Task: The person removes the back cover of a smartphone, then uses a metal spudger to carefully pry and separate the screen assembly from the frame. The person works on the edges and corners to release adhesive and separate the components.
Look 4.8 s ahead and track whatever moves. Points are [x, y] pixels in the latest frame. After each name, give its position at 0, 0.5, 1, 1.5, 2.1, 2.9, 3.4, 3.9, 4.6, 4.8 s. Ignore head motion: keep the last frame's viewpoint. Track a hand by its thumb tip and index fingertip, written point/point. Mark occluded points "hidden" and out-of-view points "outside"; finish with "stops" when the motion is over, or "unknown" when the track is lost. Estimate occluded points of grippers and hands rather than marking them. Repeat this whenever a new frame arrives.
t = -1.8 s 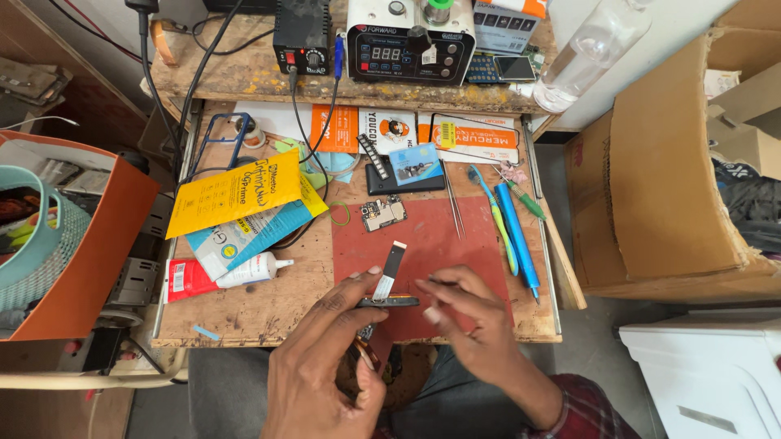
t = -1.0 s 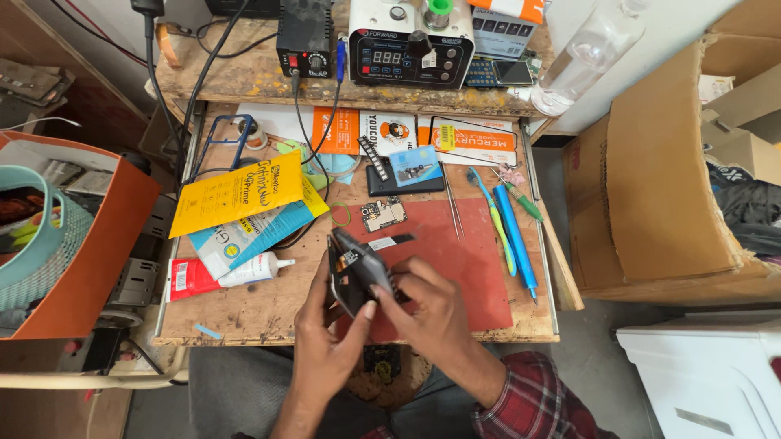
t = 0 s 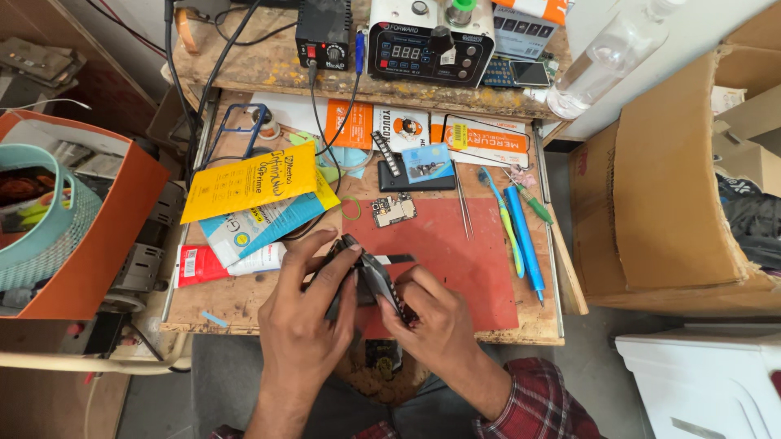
phone frame with black rim and silver plate: [381, 284] [384, 272] [370, 281] [363, 284] [354, 274] [354, 274] [364, 266] [378, 276] [427, 263] [446, 253]
phone screen assembly with flex cable: [345, 271] [346, 276] [340, 281] [336, 283] [349, 290] [347, 290] [355, 282] [357, 290] [351, 300] [342, 293]
left hand: [349, 277]/[351, 249] [324, 290]/[316, 285] [356, 267]/[348, 258] [349, 264]/[347, 261] [360, 280]/[354, 265] [357, 278]/[347, 273] [369, 299]/[359, 290] [365, 281]/[361, 271] [356, 292]/[351, 277] [347, 282]/[340, 264]
right hand: [384, 300]/[401, 301] [391, 290]/[412, 298] [384, 299]/[399, 300] [382, 302]/[402, 310] [394, 299]/[407, 297] [394, 291]/[407, 296] [401, 283]/[419, 293] [411, 280]/[435, 294] [462, 252]/[449, 260] [484, 243]/[473, 249]

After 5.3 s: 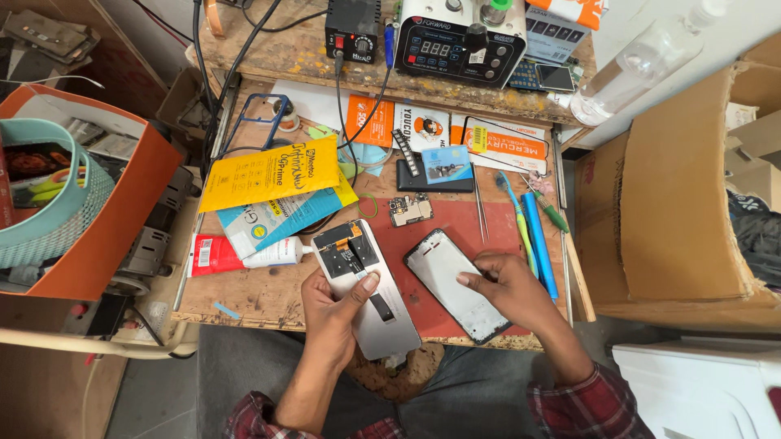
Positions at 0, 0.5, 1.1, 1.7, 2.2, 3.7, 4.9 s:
phone frame with black rim and silver plate: [456, 285] [471, 292] [471, 292] [471, 292] [471, 292] [471, 292] [508, 292]
phone screen assembly with flex cable: [366, 289] [370, 287] [449, 286] [427, 276] [438, 258] outside outside
left hand: [373, 280]/[368, 265] [382, 282]/[370, 267] [400, 304]/[400, 292] [434, 321]/[432, 297] [423, 306]/[421, 284] [418, 287]/[421, 276] [420, 297]/[419, 304]
right hand: [458, 275]/[480, 285] [445, 317]/[435, 301] [511, 249]/[506, 241] [484, 268]/[471, 265] [446, 281]/[439, 277] outside/[609, 22] [472, 294]/[491, 266]

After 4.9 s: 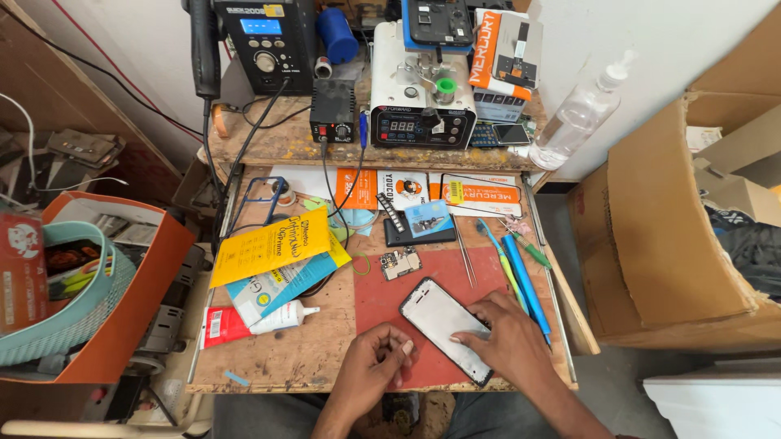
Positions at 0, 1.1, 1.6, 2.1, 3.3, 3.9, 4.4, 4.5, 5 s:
phone frame with black rim and silver plate: [448, 330] [440, 345] [437, 367] [401, 389] [387, 383] [385, 382] [380, 371] [374, 367] [372, 370]
small metal blade: hidden hidden hidden hidden hidden hidden [475, 329] [470, 328] [437, 316]
left hand: [408, 346]/[409, 353] [407, 363]/[400, 363] [406, 364]/[427, 328] [338, 341]/[427, 311] [347, 335]/[424, 326] [349, 336]/[430, 332] [353, 336]/[423, 324] [352, 333]/[415, 318] [354, 321]/[419, 316]
right hand: [458, 336]/[472, 306] [485, 341]/[512, 290] [462, 354]/[461, 352] [444, 371]/[442, 368] [482, 335]/[476, 320] [484, 333]/[480, 321] [478, 326]/[469, 312] [471, 326]/[465, 315] [441, 316]/[436, 308]

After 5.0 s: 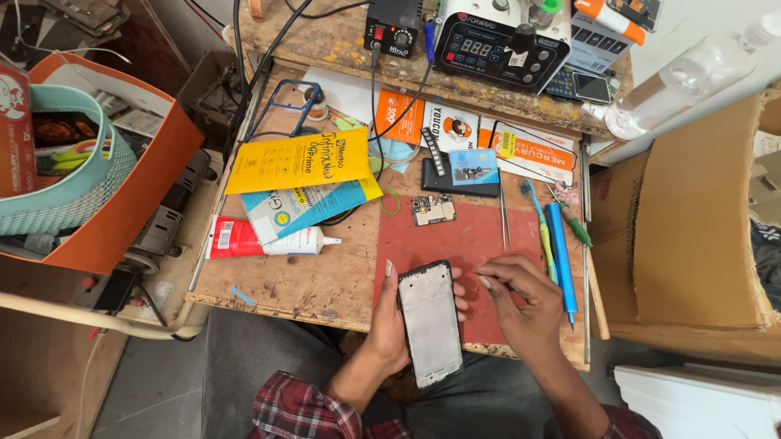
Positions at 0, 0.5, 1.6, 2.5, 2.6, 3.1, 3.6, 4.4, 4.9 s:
small metal blade: [480, 276] [444, 268] [446, 269] [455, 273] [456, 269] [449, 277] stops
left hand: [386, 263]/[456, 271] [384, 262]/[454, 278] [391, 260]/[455, 287] [397, 261]/[465, 288] [395, 261]/[465, 288] [393, 261]/[456, 294] [393, 262]/[456, 295] [404, 266]/[456, 278] [400, 268]/[446, 279]
right hand: [483, 277]/[481, 267] [457, 267]/[446, 260] [453, 272]/[448, 263] [462, 268]/[454, 267] [460, 265]/[454, 263] [453, 281]/[455, 276] [454, 282]/[456, 274] [455, 288]/[455, 281] [456, 289]/[455, 281]

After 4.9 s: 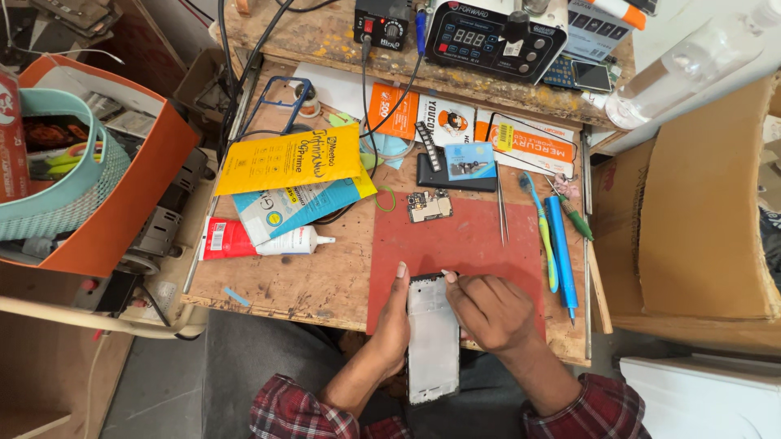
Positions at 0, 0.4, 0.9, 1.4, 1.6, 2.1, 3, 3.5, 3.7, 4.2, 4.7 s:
phone frame with black rim and silver plate: [433, 338] [427, 340] [427, 343] [425, 348] [425, 348] [434, 294] [435, 287] [436, 286] [437, 286] [437, 296] [435, 295]
small metal blade: [447, 273] [468, 268] [463, 278] [471, 264] [473, 270] [439, 263] hidden hidden hidden hidden hidden
left hand: [397, 269]/[444, 279] [388, 263]/[461, 291] [388, 262]/[462, 293] [389, 263]/[465, 301] [389, 262]/[466, 302] [378, 258]/[434, 248] [377, 262]/[430, 253] [377, 264]/[419, 255] [379, 259]/[436, 254] [376, 259]/[436, 244] [374, 250]/[439, 242]
right hand: [453, 290]/[452, 282] [471, 266]/[475, 261] [467, 274]/[469, 267] [475, 272]/[472, 260] [477, 271]/[475, 263] [443, 270]/[443, 257] [398, 275]/[397, 265] [406, 267]/[406, 258] [400, 272]/[400, 263] [481, 257]/[478, 246] [498, 221]/[508, 220]

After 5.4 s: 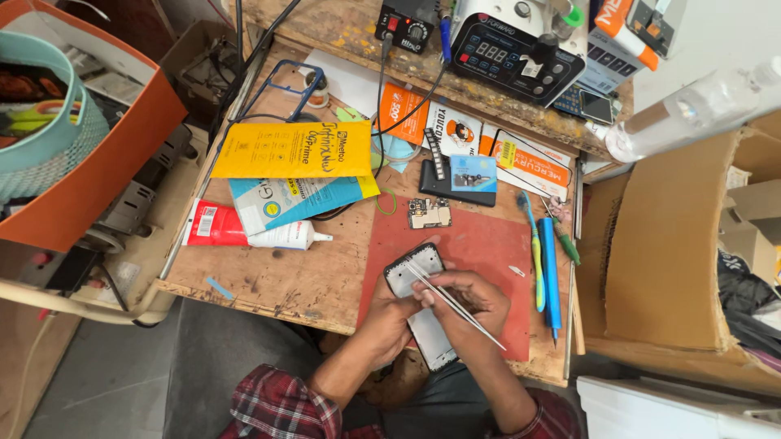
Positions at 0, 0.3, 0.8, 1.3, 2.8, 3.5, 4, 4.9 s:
phone frame with black rim and silver plate: [426, 306] [427, 303] [427, 305] [429, 306] [433, 301] [432, 305] [431, 307] [439, 316]
metal tweezers: [455, 306] [458, 294] [456, 291] [455, 293] [447, 333] [465, 279] stops
left hand: [430, 298]/[425, 250] [429, 291]/[429, 255] [429, 295]/[428, 256] [431, 300]/[435, 259] [429, 284]/[443, 263] [437, 291]/[438, 269] [435, 296]/[438, 262] [438, 310]/[446, 258]
right hand: [424, 292]/[430, 278] [424, 291]/[433, 283] [422, 283]/[429, 277] [419, 285]/[420, 279] [413, 291]/[411, 289] [433, 270]/[430, 268] [426, 273]/[422, 273] [443, 265]/[436, 265]

